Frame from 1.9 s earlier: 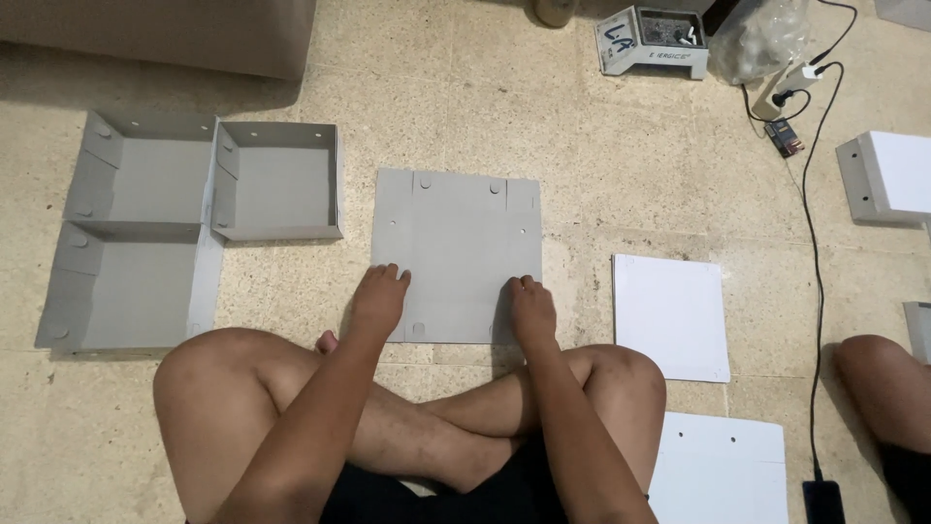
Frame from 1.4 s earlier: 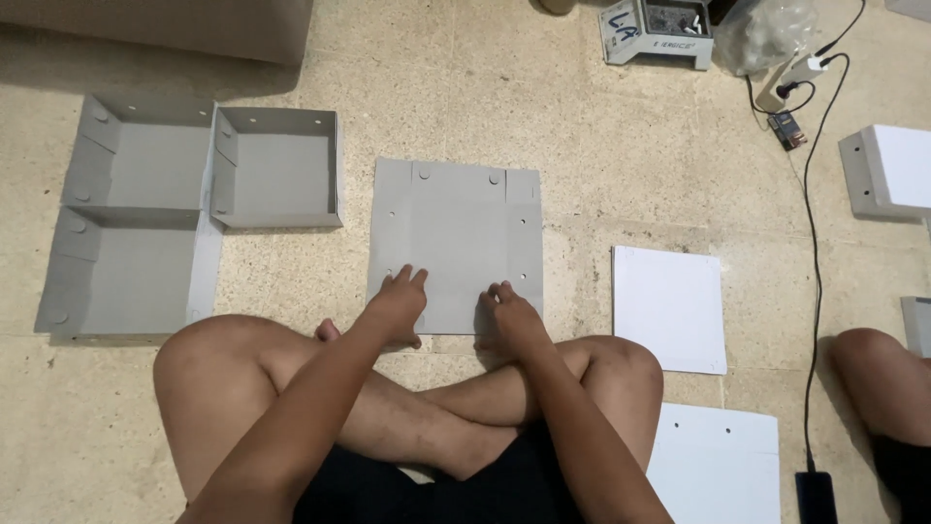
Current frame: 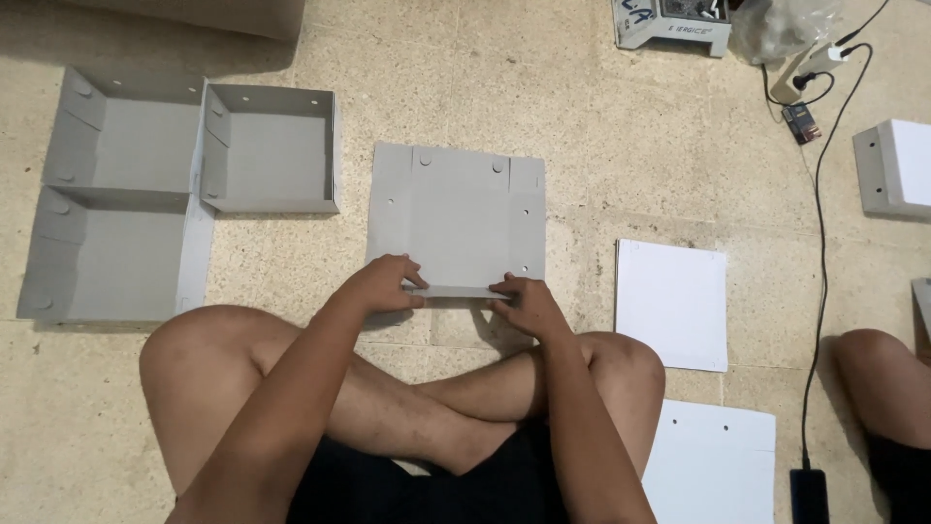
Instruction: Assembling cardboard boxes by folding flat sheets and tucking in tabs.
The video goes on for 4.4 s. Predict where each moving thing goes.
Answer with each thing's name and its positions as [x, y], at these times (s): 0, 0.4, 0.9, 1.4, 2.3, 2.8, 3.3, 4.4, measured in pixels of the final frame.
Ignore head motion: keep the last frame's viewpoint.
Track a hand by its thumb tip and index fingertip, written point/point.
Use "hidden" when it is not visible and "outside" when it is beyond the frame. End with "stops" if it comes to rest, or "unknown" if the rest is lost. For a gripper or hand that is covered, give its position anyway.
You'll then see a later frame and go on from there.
left hand: [419, 305]/[420, 285] [410, 269]/[410, 262] [406, 260]/[401, 250] [414, 291]/[440, 270] [450, 332]/[428, 285] [454, 343]/[443, 286] [455, 346]/[446, 284] [478, 333]/[451, 292]
right hand: [493, 306]/[493, 291] [499, 279]/[504, 274] [497, 273]/[504, 278] [493, 275]/[484, 259] [473, 303]/[481, 277] [452, 289]/[478, 287] [465, 290]/[488, 286] [500, 293]/[520, 293]

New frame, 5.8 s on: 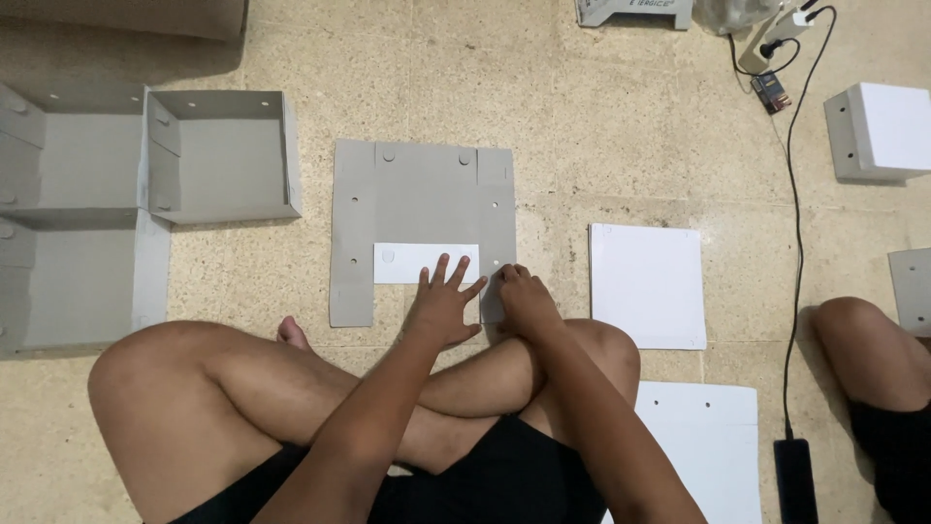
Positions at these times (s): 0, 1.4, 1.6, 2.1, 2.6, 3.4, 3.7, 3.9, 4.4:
left hand: [481, 326]/[484, 279] [474, 328]/[476, 271] [474, 328]/[478, 273] [475, 327]/[483, 277] [473, 330]/[485, 279] [439, 329]/[446, 279] [373, 326]/[385, 283] [357, 335]/[380, 284] [342, 335]/[379, 285]
right hand: [506, 326]/[503, 282] [502, 263]/[519, 247] [496, 270]/[516, 248] [492, 281]/[515, 249] [517, 286]/[540, 247] [480, 283]/[473, 262] [412, 278]/[454, 252] stops

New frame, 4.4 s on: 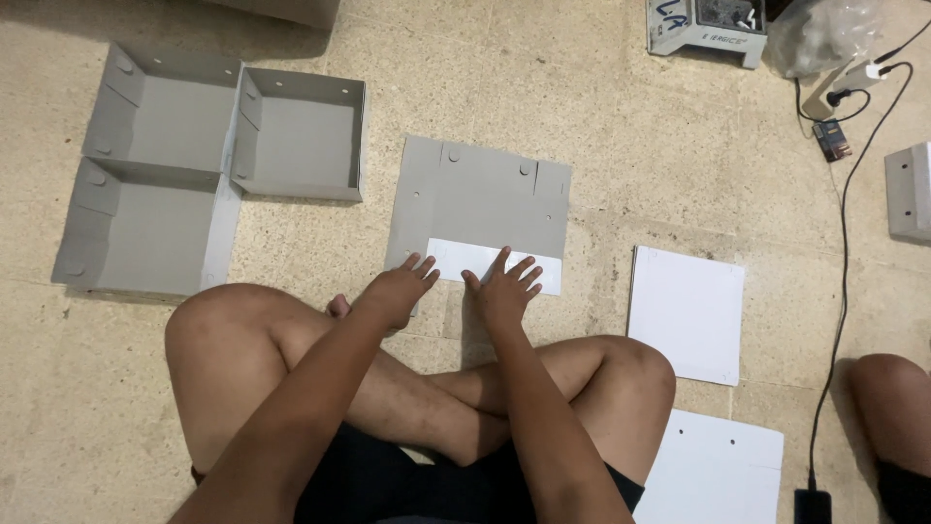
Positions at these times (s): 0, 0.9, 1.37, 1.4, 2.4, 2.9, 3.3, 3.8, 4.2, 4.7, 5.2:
left hand: [392, 316]/[431, 274] [409, 255]/[418, 229] [425, 306]/[435, 266] [424, 308]/[435, 267] [406, 328]/[401, 272] [433, 303]/[413, 253] [454, 303]/[450, 247] [461, 306]/[468, 260] [484, 320]/[498, 283] [484, 321]/[507, 282] [512, 321]/[517, 277]
right hand: [464, 270]/[508, 251] [465, 269]/[509, 250] [465, 272]/[501, 251] [464, 273]/[497, 250] [455, 298]/[441, 262] [449, 299]/[443, 259] [462, 293]/[462, 254] [531, 302]/[526, 271] [517, 309]/[508, 268] [521, 305]/[509, 267] [511, 194]/[516, 165]

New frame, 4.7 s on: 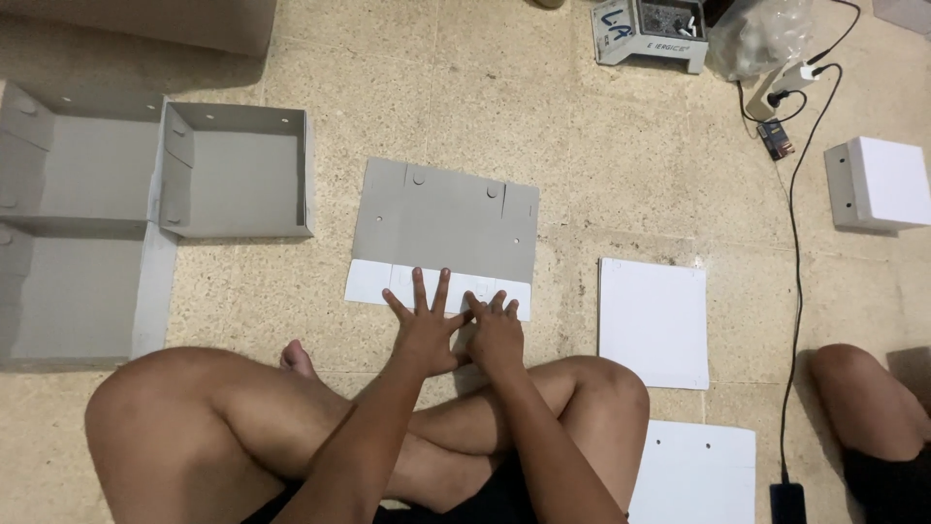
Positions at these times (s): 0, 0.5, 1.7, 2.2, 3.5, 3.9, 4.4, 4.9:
left hand: [446, 357]/[469, 312] [476, 355]/[478, 306] [478, 353]/[474, 306] [442, 315]/[447, 307] [456, 284]/[431, 225] [460, 288]/[435, 226] [473, 290]/[458, 237] [513, 298]/[501, 248]
right hand: [485, 335]/[470, 295] [466, 217]/[468, 186] [445, 256]/[452, 237] [454, 264]/[452, 244] [475, 240]/[493, 226] [457, 267]/[469, 231] [514, 303]/[539, 253] [509, 301]/[534, 250]

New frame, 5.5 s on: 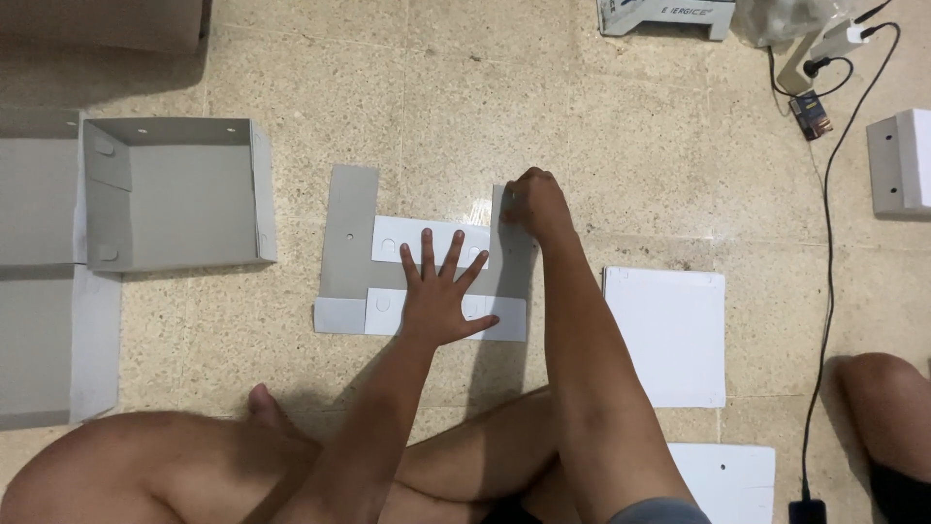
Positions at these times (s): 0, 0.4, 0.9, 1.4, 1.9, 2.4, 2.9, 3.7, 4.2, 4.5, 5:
right hand: [503, 218]/[510, 184] [504, 219]/[509, 187] [505, 218]/[511, 188] [528, 192]/[525, 182] [528, 199]/[531, 209] [526, 200]/[527, 206] [530, 222]/[526, 232] [500, 287]/[496, 249] [491, 276]/[495, 230] [505, 283]/[511, 235] [475, 293]/[471, 241]

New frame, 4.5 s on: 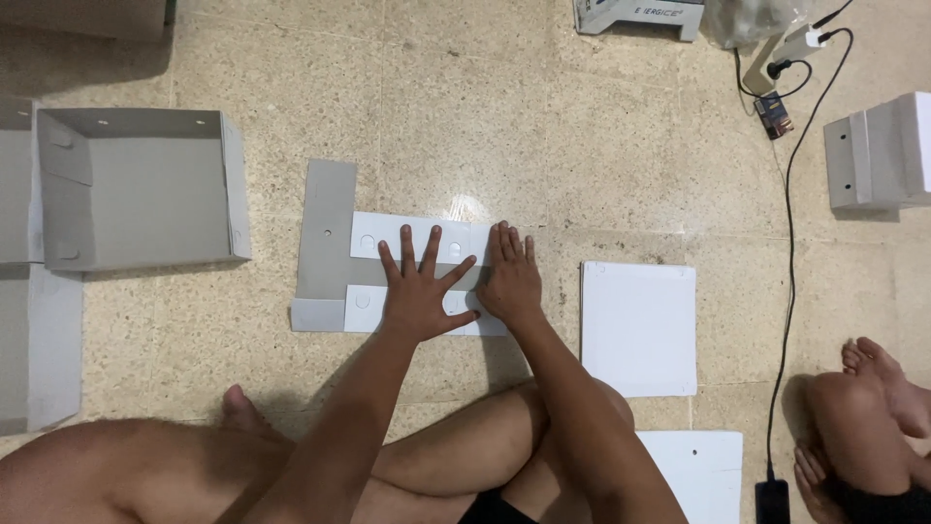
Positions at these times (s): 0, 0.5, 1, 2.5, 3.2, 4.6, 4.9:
right hand: [488, 277]/[494, 229] [459, 288]/[455, 235] [439, 280]/[451, 235] [426, 280]/[445, 238] [424, 272]/[442, 233] [327, 224]/[323, 210] [332, 227]/[325, 219]

